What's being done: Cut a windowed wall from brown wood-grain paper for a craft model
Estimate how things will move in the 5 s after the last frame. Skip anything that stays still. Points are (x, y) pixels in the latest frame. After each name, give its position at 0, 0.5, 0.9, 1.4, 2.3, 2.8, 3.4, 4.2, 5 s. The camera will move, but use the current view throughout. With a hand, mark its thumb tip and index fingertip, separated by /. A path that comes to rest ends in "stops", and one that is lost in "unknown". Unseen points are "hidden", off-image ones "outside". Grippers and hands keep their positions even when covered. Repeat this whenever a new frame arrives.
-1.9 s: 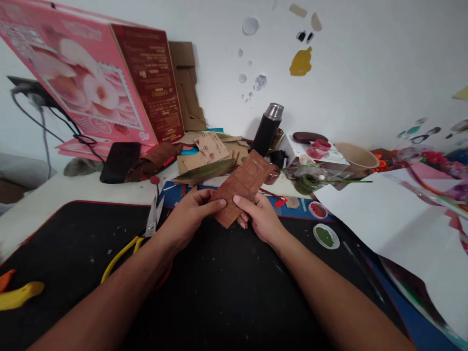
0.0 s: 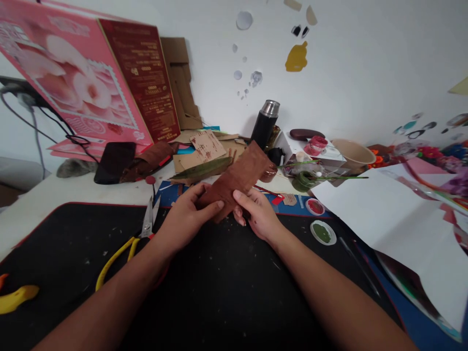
brown-painted cardboard strip: (236, 181) (239, 184) (229, 182) (231, 181) (232, 185) (232, 186) (221, 170) (203, 167) (228, 200)
dark green utility knife: hidden hidden hidden hidden hidden hidden (226, 203) (231, 198) (276, 242)
left hand: (226, 202)/(221, 193) (208, 199)/(216, 196) (195, 197)/(200, 164) unknown
right hand: (234, 191)/(236, 201) (239, 190)/(231, 210) (238, 186)/(242, 201) (238, 185)/(242, 202) (226, 198)/(236, 211) (224, 199)/(231, 207) (228, 194)/(230, 200) (232, 207)/(233, 198) (270, 228)/(274, 240)

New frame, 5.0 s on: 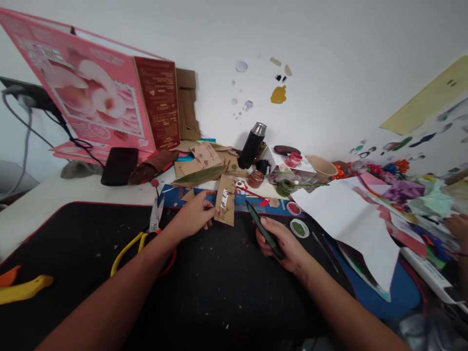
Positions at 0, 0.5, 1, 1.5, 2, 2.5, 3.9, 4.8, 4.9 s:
brown-painted cardboard strip: (226, 200) (220, 208) stops
dark green utility knife: (265, 230) (254, 232) (242, 223) (240, 220) (238, 220) stops
left hand: (222, 211)/(220, 195) (213, 223)/(219, 207) (215, 237)/(220, 211) (206, 231)/(216, 211) (205, 230)/(217, 212) (206, 228)/(217, 215) (208, 222)/(215, 213) (211, 220)/(214, 214) (210, 219)/(213, 213)
right hand: (261, 218)/(263, 230) (249, 225)/(249, 227) (242, 226)/(236, 218) (244, 225)/(235, 216) (242, 223)/(234, 215) (243, 222)/(235, 215) (249, 222)/(237, 215) (244, 221)/(236, 216) (243, 221)/(237, 217)

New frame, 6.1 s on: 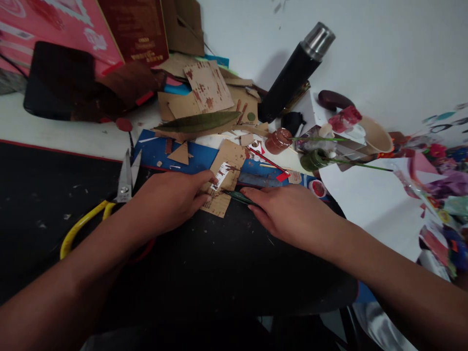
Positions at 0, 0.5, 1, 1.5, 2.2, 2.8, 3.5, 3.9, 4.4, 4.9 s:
dark green utility knife: (241, 197) (244, 198) (241, 197) (238, 197) (238, 198) (250, 204) (253, 211) (237, 210) (231, 206) (230, 202)
left hand: (206, 194)/(211, 185) (207, 193)/(211, 182) (208, 193)/(210, 183) (207, 192)/(208, 183) (207, 193)/(208, 183) (208, 193)/(208, 183) (206, 204)/(215, 186) stops
right hand: (253, 206)/(245, 197) (254, 206)/(244, 194) (250, 204)/(241, 194) (258, 205)/(244, 197) (257, 205)/(249, 202) (255, 211)/(246, 198) (253, 220)/(244, 205) (241, 219)/(233, 205) (239, 216)/(230, 202) (243, 209)/(234, 201)

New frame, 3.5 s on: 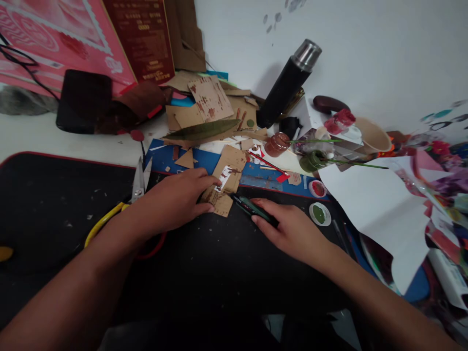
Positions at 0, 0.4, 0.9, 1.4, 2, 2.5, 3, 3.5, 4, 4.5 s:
brown-painted cardboard strip: (224, 179) (225, 180) (225, 180) (225, 179) (225, 179) (225, 180) (230, 165) (218, 138) (236, 139) (230, 146)
dark green utility knife: (254, 210) (239, 209) (234, 205) (232, 201) (240, 203) (252, 206) (263, 184) (257, 183) (251, 195) hidden
left hand: (210, 204)/(218, 187) (210, 204)/(218, 190) (209, 204)/(217, 192) (210, 204)/(218, 190) (209, 204)/(218, 188) (210, 206)/(218, 190) (218, 190)/(222, 188) (171, 127)/(174, 136) (192, 137)/(191, 146) (221, 168)/(224, 163)
right hand: (254, 218)/(246, 205) (243, 217)/(235, 204) (241, 215)/(232, 202) (244, 208)/(236, 201) (251, 211)/(246, 207) (258, 213)/(247, 203) (268, 193)/(262, 180) (262, 192)/(257, 179) (257, 175)/(245, 171) (238, 152)/(235, 172)

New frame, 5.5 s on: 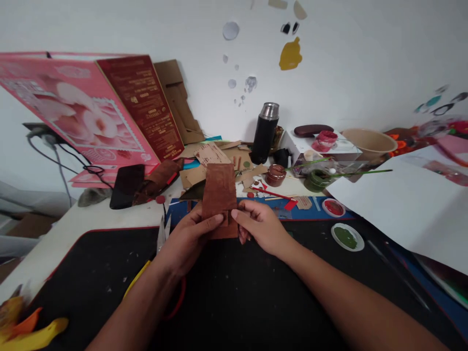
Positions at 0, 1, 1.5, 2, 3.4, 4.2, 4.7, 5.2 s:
brown-painted cardboard strip: (220, 200) (226, 200) (225, 204) (225, 199) (229, 203) (237, 202) (235, 202) (244, 264)
left hand: (226, 215)/(228, 208) (233, 221)/(233, 215) (233, 224)/(234, 213) (233, 221)/(231, 215) (238, 223)/(236, 214) (235, 222)/(235, 219) (227, 216)/(227, 208) (217, 256)/(218, 235)

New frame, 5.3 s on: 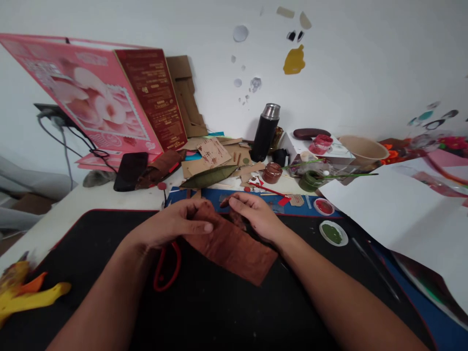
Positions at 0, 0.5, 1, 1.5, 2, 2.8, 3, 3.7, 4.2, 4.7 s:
brown-painted cardboard strip: (230, 244) (229, 233) (230, 235) (231, 234) (231, 235) (230, 230) (228, 247) (226, 254) (219, 248) (220, 252)
left hand: (215, 228)/(214, 222) (218, 211)/(219, 209) (220, 217)/(222, 214) (219, 215)/(222, 208) (220, 215)/(222, 211) (215, 208)/(219, 204) (217, 217)/(220, 214) (223, 221)/(226, 215) (228, 214)/(233, 208) (228, 217)/(232, 209)
right hand: (229, 198)/(224, 206) (218, 217)/(222, 223) (217, 218)/(226, 224) (218, 216)/(226, 222) (218, 218)/(228, 223) (219, 211)/(221, 216) (220, 210)/(221, 213) (221, 207)/(223, 212) (223, 204)/(230, 210) (224, 202)/(229, 210)

